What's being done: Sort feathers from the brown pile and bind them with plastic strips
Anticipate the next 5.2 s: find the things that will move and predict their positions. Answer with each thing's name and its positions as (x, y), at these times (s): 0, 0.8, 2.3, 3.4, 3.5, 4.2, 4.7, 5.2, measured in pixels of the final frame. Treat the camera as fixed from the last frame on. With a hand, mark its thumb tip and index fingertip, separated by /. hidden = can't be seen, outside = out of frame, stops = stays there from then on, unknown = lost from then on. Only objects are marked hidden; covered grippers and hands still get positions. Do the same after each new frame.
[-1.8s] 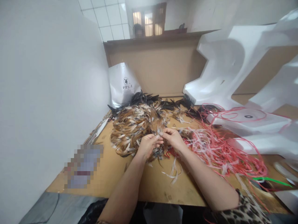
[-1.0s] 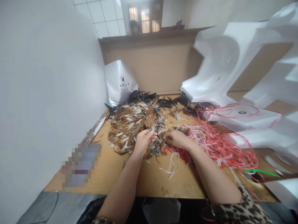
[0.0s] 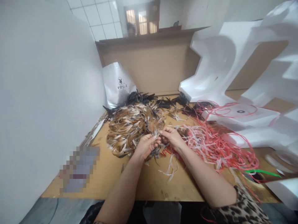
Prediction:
bunch of brown feathers: (155, 129) (156, 130) (148, 126) (147, 124) (146, 124) (147, 126) (150, 130) (153, 131)
left hand: (157, 137)/(158, 137) (158, 138)/(158, 140) (149, 132)/(151, 134) (148, 132)/(148, 133) (148, 132)/(148, 132) (149, 133)/(149, 133) (152, 135)/(153, 135) (155, 138)/(156, 139)
right hand: (160, 132)/(162, 134) (158, 135)/(161, 136) (161, 133)/(161, 136) (163, 132)/(164, 134) (163, 133)/(163, 135) (163, 132)/(164, 133) (157, 138)/(155, 137) (159, 136)/(158, 137)

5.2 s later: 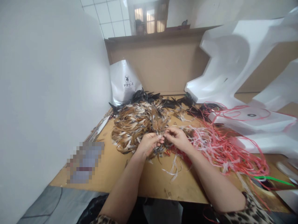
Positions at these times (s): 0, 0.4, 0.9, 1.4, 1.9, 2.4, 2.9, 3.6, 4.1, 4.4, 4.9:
left hand: (161, 137)/(162, 138) (162, 138)/(163, 140) (161, 134)/(160, 136) (162, 135)/(161, 137) (161, 136)/(162, 137) (163, 137)/(164, 139) (157, 131)/(158, 133) (158, 132)/(159, 134) (162, 135)/(163, 137) stops
right hand: (165, 135)/(164, 135) (165, 136)/(164, 136) (164, 134)/(164, 132) (163, 134)/(163, 134) (164, 134)/(164, 135) (165, 134)/(166, 136) (174, 138)/(170, 138) (170, 132)/(169, 133) (163, 133)/(163, 134) (164, 132)/(164, 132) (164, 133)/(166, 135)

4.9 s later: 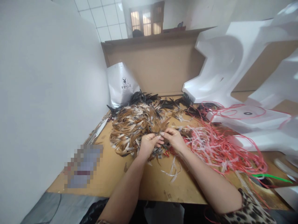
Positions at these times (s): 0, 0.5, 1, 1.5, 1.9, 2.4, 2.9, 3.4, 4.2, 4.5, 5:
bunch of brown feathers: (157, 129) (153, 126) (152, 125) (156, 127) (157, 130) (155, 127) (158, 130) (159, 130) (152, 124) (148, 123) (148, 123)
left hand: (161, 136)/(162, 138) (154, 133)/(157, 135) (153, 132)/(155, 134) (156, 134)/(158, 135) (159, 136)/(160, 136) (156, 135)/(157, 136) (161, 138)/(163, 140) (161, 138)/(163, 141) (153, 133)/(155, 134) (147, 130)/(148, 129) (149, 130)/(150, 130)
right hand: (162, 134)/(164, 136) (168, 133)/(167, 134) (161, 139)/(162, 141) (165, 130)/(165, 131) (162, 133)/(162, 134) (164, 130)/(164, 132) (161, 135)/(162, 139) (160, 136)/(162, 140) (164, 132)/(163, 131) (161, 136)/(160, 135) (162, 135)/(160, 135)

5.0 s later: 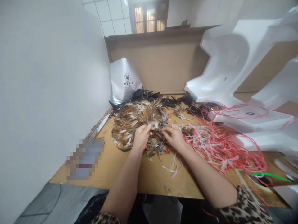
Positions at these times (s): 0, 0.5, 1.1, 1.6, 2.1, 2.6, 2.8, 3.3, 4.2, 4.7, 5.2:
bunch of brown feathers: (150, 119) (158, 125) (158, 122) (160, 123) (160, 125) (155, 121) (155, 121) (159, 125) (162, 126) stops
left hand: (151, 126)/(152, 126) (157, 131)/(159, 132) (159, 130)/(161, 131) (160, 131)/(162, 132) (162, 132)/(162, 135) (156, 129)/(157, 130) (156, 129)/(156, 130) (160, 131)/(161, 133) (164, 134)/(165, 137) (165, 135)/(166, 137) (163, 134)/(165, 135)
right hand: (164, 132)/(162, 131) (170, 128)/(167, 126) (164, 129)/(163, 130) (166, 129)/(166, 131) (164, 130)/(164, 132) (163, 140)/(166, 142) (165, 139)/(167, 141) (165, 131)/(165, 131) (166, 131)/(167, 132) (165, 133)/(167, 134) (179, 120)/(178, 120)

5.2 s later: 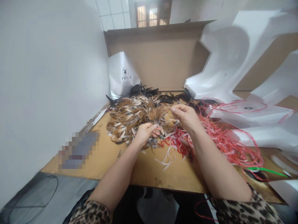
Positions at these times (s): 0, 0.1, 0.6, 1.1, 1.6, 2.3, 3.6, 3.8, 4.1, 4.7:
bunch of brown feathers: (156, 117) (155, 117) (155, 115) (155, 116) (155, 116) (157, 120) (159, 129) (159, 130) (163, 133) (166, 127)
white plastic strip: (163, 164) (163, 164) (163, 164) (167, 160) (169, 137) (164, 133) (164, 131) (163, 133) (166, 140) (167, 136)
left hand: (157, 125)/(158, 127) (156, 125)/(158, 127) (156, 124)/(157, 126) (156, 124)/(157, 126) (155, 126)/(157, 127) (159, 129)/(161, 132) (163, 129)/(163, 132) (163, 132)/(163, 133) (167, 143)/(166, 147) (166, 137)/(166, 139)
right hand: (172, 110)/(171, 111) (171, 111)/(171, 113) (174, 148)/(170, 149) (175, 158)/(173, 161) (174, 134)/(173, 134) (169, 133)/(167, 133) (167, 130)/(165, 132) (166, 133)/(164, 135) (167, 138)/(167, 140) (166, 133)/(167, 134)

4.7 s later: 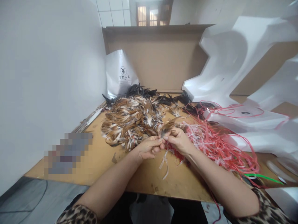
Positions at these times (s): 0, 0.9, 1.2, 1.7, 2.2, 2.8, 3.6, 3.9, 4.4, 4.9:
left hand: (163, 141)/(163, 143) (162, 136)/(162, 140) (162, 134)/(164, 135) (163, 135)/(164, 136) (163, 137)/(162, 135) (162, 134)/(160, 136) (160, 134)/(158, 134) (159, 136)/(158, 134) (162, 137)/(160, 133) (160, 135)/(162, 132)
right hand: (164, 137)/(165, 138) (166, 132)/(168, 134) (166, 133)/(168, 134) (165, 133)/(165, 135) (163, 134)/(164, 138) (165, 135)/(162, 133) (164, 135)/(163, 137) (163, 138)/(162, 139) (164, 135)/(159, 133) (163, 135)/(160, 136)

